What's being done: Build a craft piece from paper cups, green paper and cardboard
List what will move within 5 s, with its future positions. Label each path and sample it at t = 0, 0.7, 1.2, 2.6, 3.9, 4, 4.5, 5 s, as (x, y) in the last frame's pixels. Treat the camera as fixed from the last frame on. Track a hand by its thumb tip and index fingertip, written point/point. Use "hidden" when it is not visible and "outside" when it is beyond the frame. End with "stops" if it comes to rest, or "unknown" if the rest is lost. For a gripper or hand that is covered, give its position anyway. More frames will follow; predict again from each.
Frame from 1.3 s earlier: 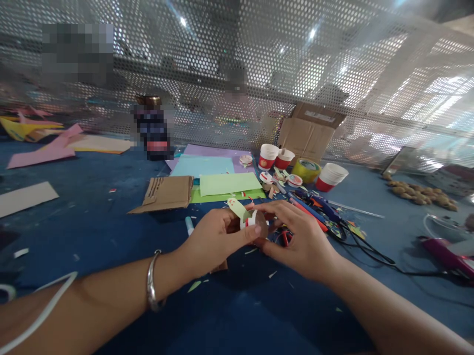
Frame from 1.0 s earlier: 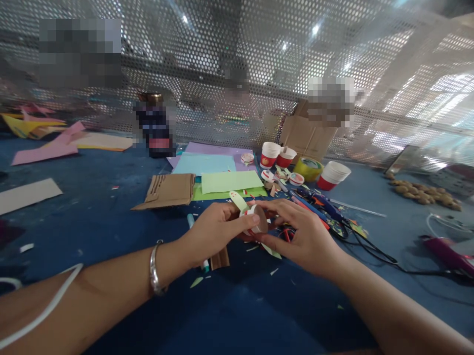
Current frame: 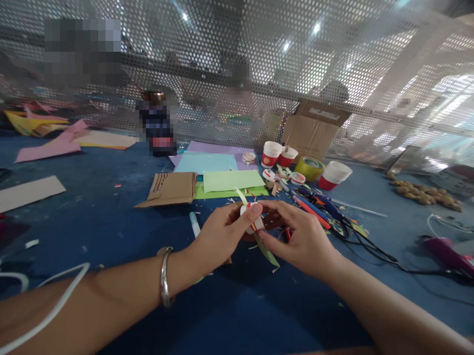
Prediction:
green paper snake cutout with cardboard backing: (256, 233) (257, 233) (246, 202) (242, 196) (251, 212) stops
cut-down red and white paper cup base: (253, 219) (256, 218) (255, 215) (250, 209) (252, 223) (252, 223) (252, 223) (253, 227)
left hand: (264, 208)/(265, 220) (267, 209)/(273, 217) (263, 207)/(271, 211) (254, 216)/(256, 210) (273, 226)/(277, 212) (273, 226)/(277, 212) (275, 227)/(276, 211) (272, 230)/(277, 221)
right hand: (263, 232)/(256, 207) (266, 230)/(258, 207) (264, 230)/(256, 202) (263, 228)/(254, 204) (274, 226)/(264, 220) (274, 226)/(264, 220) (275, 227)/(263, 221) (275, 230)/(265, 228)

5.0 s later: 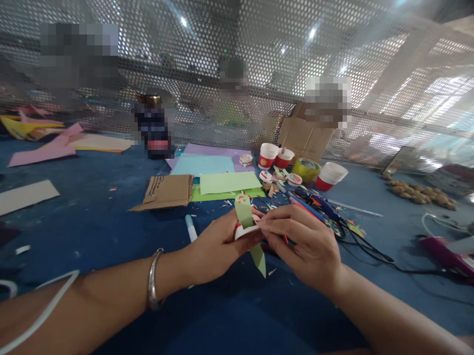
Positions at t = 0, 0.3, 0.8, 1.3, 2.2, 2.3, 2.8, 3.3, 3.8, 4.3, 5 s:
green paper snake cutout with cardboard backing: (247, 217) (247, 217) (253, 207) (254, 207) (264, 209) (265, 209) (264, 211) (264, 214) (257, 211) (264, 213) (263, 203)
cut-down red and white paper cup base: (247, 230) (246, 229) (255, 225) (254, 223) (256, 227) (256, 227) (255, 232) (255, 234) (250, 221) (257, 232) (261, 226)
left hand: (267, 232)/(272, 224) (265, 231)/(273, 229) (255, 220)/(264, 213) (253, 215)/(263, 210) (249, 213)/(261, 211) (251, 214)/(262, 210) (257, 218)/(274, 215) (270, 238)/(267, 241) (265, 227)/(261, 224) (270, 234)/(267, 235) (260, 210)/(268, 219)
right hand: (269, 232)/(259, 231) (267, 229)/(259, 227) (275, 220)/(265, 217) (274, 221)/(265, 217) (273, 231)/(262, 222) (272, 231)/(261, 222) (271, 231)/(258, 226) (268, 231)/(260, 226) (262, 225)/(268, 213) (270, 219)/(273, 223) (272, 218)/(270, 215)

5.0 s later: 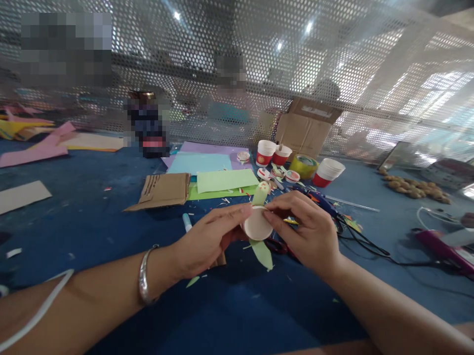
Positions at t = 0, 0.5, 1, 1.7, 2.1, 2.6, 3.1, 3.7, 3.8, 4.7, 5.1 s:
green paper snake cutout with cardboard backing: (259, 200) (258, 236) (260, 241) (258, 224) (256, 223) (254, 222) (245, 201) (247, 201) (248, 201) (253, 204) (253, 205)
cut-down red and white paper cup base: (258, 223) (251, 220) (250, 223) (246, 203) (243, 200) (241, 203) (252, 216) (258, 215) (260, 214) (258, 219) (257, 219)
left hand: (256, 207)/(265, 216) (255, 207)/(255, 214) (257, 207)/(252, 220) (243, 193)/(250, 193) (237, 192)/(247, 187) (243, 196)/(250, 190) (259, 216)/(263, 203) (250, 210)/(262, 199) (253, 213)/(263, 194) (259, 224)/(260, 205) (258, 227)/(258, 208)
right hand: (269, 215)/(266, 213) (256, 227)/(256, 206) (253, 231)/(253, 211) (261, 222)/(268, 212) (263, 223)/(265, 216) (262, 221)/(265, 211) (254, 230)/(260, 202) (262, 231)/(263, 200) (264, 230)/(264, 199) (258, 235)/(263, 204) (258, 236)/(262, 204)

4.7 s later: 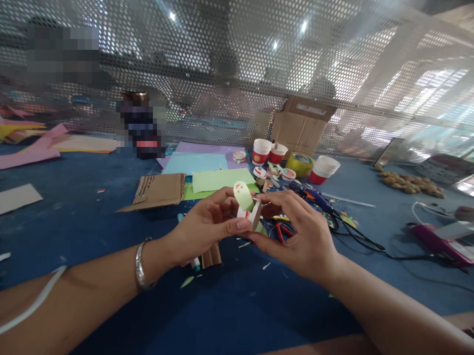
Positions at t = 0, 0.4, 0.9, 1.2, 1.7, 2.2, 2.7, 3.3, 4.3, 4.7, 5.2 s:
green paper snake cutout with cardboard backing: (246, 201) (246, 202) (254, 211) (253, 215) (252, 219) (249, 217) (253, 220) (255, 228) (237, 198) (251, 211) (253, 216)
cut-down red and white paper cup base: (251, 216) (250, 216) (240, 197) (239, 196) (235, 199) (236, 202) (240, 204) (246, 211) (245, 214) (246, 229) (249, 241)
left hand: (251, 221)/(253, 202) (251, 225)/(251, 206) (233, 189)/(243, 188) (229, 187)/(243, 186) (228, 185)/(245, 187) (235, 192)/(245, 192) (234, 192)/(249, 194) (249, 209)/(255, 193) (250, 220)/(256, 192) (261, 238)/(261, 227) (255, 235)/(250, 246)
right hand: (251, 233)/(256, 201) (252, 233)/(255, 201) (254, 220)/(256, 196) (258, 214)/(257, 208) (254, 218)/(255, 212) (249, 223)/(252, 220) (255, 219)/(255, 222) (253, 223)/(257, 226) (248, 228)/(251, 226) (259, 217)/(259, 213) (258, 221)/(263, 222)

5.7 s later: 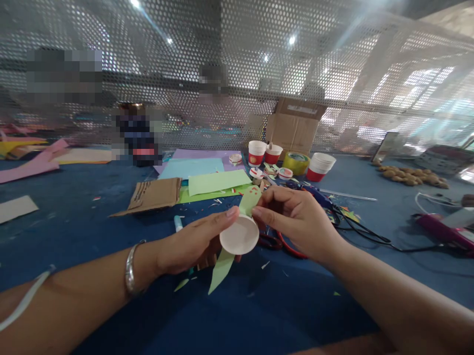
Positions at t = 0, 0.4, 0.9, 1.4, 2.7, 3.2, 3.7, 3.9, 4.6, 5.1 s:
green paper snake cutout with cardboard backing: (246, 209) (239, 224) (246, 223) (240, 213) (238, 221) (233, 216) (223, 212) (237, 224) (243, 221) (236, 214)
cut-down red and white paper cup base: (239, 235) (232, 201) (234, 201) (230, 195) (248, 209) (252, 202) (238, 255) stops
cut-down red and white paper cup base: hidden hidden hidden hidden hidden (213, 203) (201, 197) (216, 210) (200, 223) (200, 223)
left hand: (239, 207)/(248, 241) (228, 186)/(246, 192) (230, 193)/(242, 183) (226, 185)/(240, 189) (234, 193)/(247, 207) (240, 208)/(240, 199) (228, 203)/(227, 189) (241, 220)/(238, 194) (227, 191)/(225, 197) (234, 205)/(228, 210)
right hand: (250, 213)/(258, 216) (251, 203)/(257, 211) (239, 222)/(247, 230) (240, 221)/(249, 228) (245, 221)/(245, 201) (254, 207)/(249, 195) (243, 228)/(245, 220) (246, 213)/(249, 219) stops

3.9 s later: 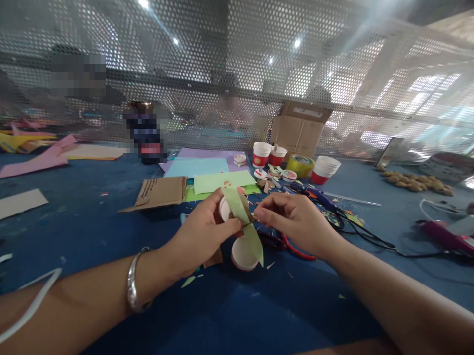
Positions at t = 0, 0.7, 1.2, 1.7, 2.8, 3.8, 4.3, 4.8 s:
green paper snake cutout with cardboard backing: (244, 223) (250, 220) (243, 212) (228, 196) (239, 207) (234, 212) (242, 223) (241, 222)
cut-down red and white paper cup base: (226, 208) (210, 219) (210, 219) (210, 219) hidden hidden hidden hidden
small metal scissors: hidden hidden hidden (253, 232) (273, 204) (279, 188) (284, 190) (283, 189)
left hand: (249, 219)/(246, 193) (235, 190)/(232, 196) (243, 203)/(236, 209) (229, 188)/(228, 190) (240, 197)/(232, 202) (252, 210)/(246, 203) (255, 207)/(254, 213) (255, 207)/(257, 213)
right hand: (254, 212)/(256, 218) (255, 212)/(258, 221) (256, 212)/(257, 219) (264, 236)/(264, 237) (265, 206)/(265, 195) (267, 193)/(274, 194) (263, 200)/(277, 195) (263, 201)/(277, 195)

